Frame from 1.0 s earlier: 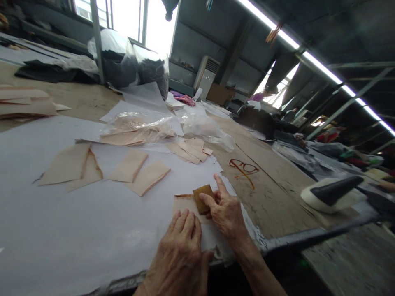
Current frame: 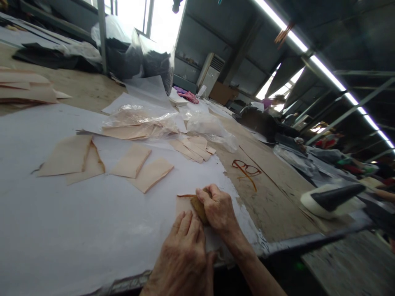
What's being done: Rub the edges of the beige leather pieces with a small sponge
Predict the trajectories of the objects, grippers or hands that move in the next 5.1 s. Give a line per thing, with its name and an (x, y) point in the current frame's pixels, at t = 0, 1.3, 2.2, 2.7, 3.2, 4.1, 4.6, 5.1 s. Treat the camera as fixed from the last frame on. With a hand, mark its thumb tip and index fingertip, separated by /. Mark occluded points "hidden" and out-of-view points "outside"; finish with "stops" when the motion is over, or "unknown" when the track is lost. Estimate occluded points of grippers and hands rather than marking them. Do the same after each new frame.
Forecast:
small brown sponge: (199, 208) (196, 205) (191, 191) (190, 193) (193, 199) (202, 185) (186, 191) (187, 201)
right hand: (201, 188)/(202, 195) (201, 188)/(202, 193) (197, 176)/(198, 180) (195, 183)/(196, 186) (198, 187)/(199, 191) (208, 171)/(205, 179) (189, 180)/(191, 182) (190, 183)/(191, 188)

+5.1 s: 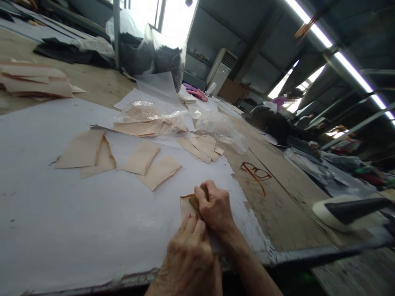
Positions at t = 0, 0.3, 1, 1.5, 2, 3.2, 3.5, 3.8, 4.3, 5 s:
small brown sponge: (194, 201) (193, 188) (203, 189) (201, 186) (194, 190) (197, 186) (194, 201) (194, 187) (190, 194) (186, 191)
left hand: (212, 253)/(215, 228) (214, 256)/(214, 236) (214, 254)/(214, 233) (214, 254)/(215, 234) (215, 255)/(213, 225) (214, 254)/(213, 227) (214, 255)/(215, 225) (212, 253)/(212, 229) (214, 255)/(215, 233) (215, 258)/(218, 238)
right hand: (198, 184)/(199, 189) (201, 174)/(202, 178) (209, 174)/(205, 182) (208, 172)/(204, 179) (201, 173)/(202, 178) (206, 172)/(204, 178) (201, 183)/(200, 188) (202, 172)/(201, 177) (195, 180)/(196, 185) (190, 180)/(192, 182)

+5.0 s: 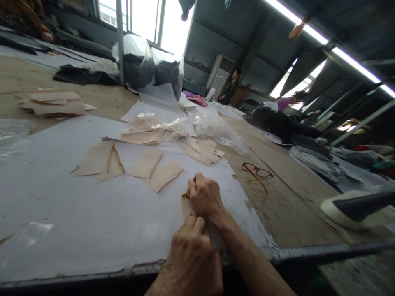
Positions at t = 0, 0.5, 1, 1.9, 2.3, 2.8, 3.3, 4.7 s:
small brown sponge: (188, 192) (191, 201) (199, 187) (188, 192) (200, 193) (196, 186) (189, 187) (188, 200)
left hand: (216, 252)/(219, 234) (214, 252)/(216, 231) (215, 252)/(215, 233) (215, 252)/(217, 232) (215, 251)/(215, 231) (215, 251)/(214, 230) (214, 254)/(215, 236) (215, 251)/(221, 226)
right hand: (191, 182)/(193, 185) (195, 182)/(196, 186) (205, 172)/(203, 177) (191, 182)/(193, 185) (204, 176)/(202, 181) (201, 171)/(200, 176) (195, 174)/(196, 177) (193, 183)/(193, 188)

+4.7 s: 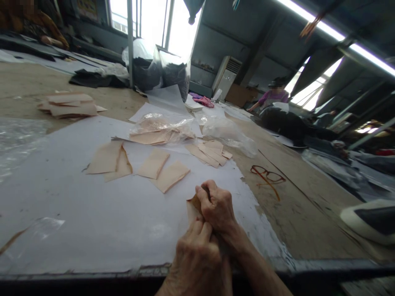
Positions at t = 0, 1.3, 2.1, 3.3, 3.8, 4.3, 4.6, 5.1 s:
small brown sponge: (196, 201) (192, 201) (204, 194) (193, 201) (197, 204) (215, 198) (196, 205) (192, 196)
beige leather piece: (196, 214) (196, 214) (206, 218) (192, 215) (193, 224) stops
left hand: (225, 257)/(230, 231) (221, 253)/(223, 237) (209, 245)/(210, 250) (202, 255)/(201, 225) (207, 258)/(207, 231) (208, 254)/(209, 227) stops
right hand: (200, 185)/(200, 190) (195, 186)/(196, 190) (210, 175)/(207, 182) (200, 185)/(199, 192) (205, 190)/(204, 193) (219, 178)/(219, 183) (201, 191)/(202, 198) (199, 183)/(201, 187)

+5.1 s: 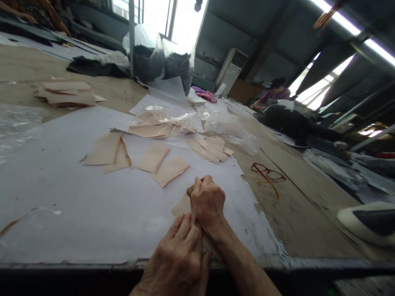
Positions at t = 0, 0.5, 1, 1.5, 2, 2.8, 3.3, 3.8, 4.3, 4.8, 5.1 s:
small brown sponge: (191, 191) (189, 202) (195, 184) (187, 191) (187, 193) (188, 192) (185, 193) (186, 201) (197, 196) (188, 186) (184, 202)
left hand: (205, 248)/(207, 225) (205, 255)/(210, 233) (203, 255)/(208, 230) (204, 255)/(210, 233) (204, 253)/(209, 233) (204, 257)/(210, 234) (203, 255)/(209, 232) (201, 253)/(208, 231) (203, 256)/(207, 231) (202, 255)/(205, 229) (201, 255)/(207, 237)
right hand: (199, 178)/(201, 182) (197, 183)/(198, 188) (207, 172)/(202, 180) (197, 175)/(197, 179) (195, 182)/(196, 186) (196, 177)/(197, 182) (192, 181)/(193, 184) (192, 182)/(193, 187) (203, 177)/(201, 184) (198, 173)/(197, 179) (191, 183)/(192, 187)

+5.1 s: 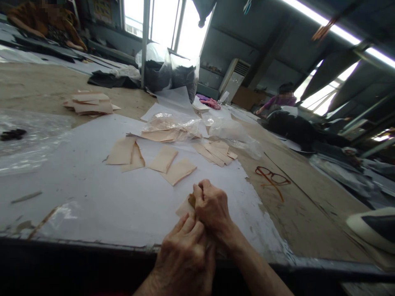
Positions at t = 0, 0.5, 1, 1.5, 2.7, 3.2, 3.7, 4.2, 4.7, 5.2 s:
small brown sponge: (192, 200) (196, 182) (201, 205) (197, 198) (197, 199) (199, 182) (197, 201) (193, 187) (196, 204) (204, 186)
beige leather piece: (191, 214) (210, 226) (208, 228) stops
left hand: (209, 244)/(214, 229) (209, 249)/(220, 235) (211, 249)/(220, 235) (213, 254)/(223, 245) (214, 256)/(218, 265) (214, 258)/(224, 244) (212, 255)/(221, 251) (213, 258)/(222, 248) (213, 255)/(217, 260) (209, 253)/(220, 237)
right hand: (198, 182)/(199, 187) (201, 169)/(200, 177) (207, 191)/(208, 196) (207, 186)/(208, 190) (205, 185)/(207, 190) (209, 172)/(207, 178) (206, 188)/(207, 194) (204, 174)/(204, 179) (204, 190)/(205, 195) (209, 173)/(207, 185)

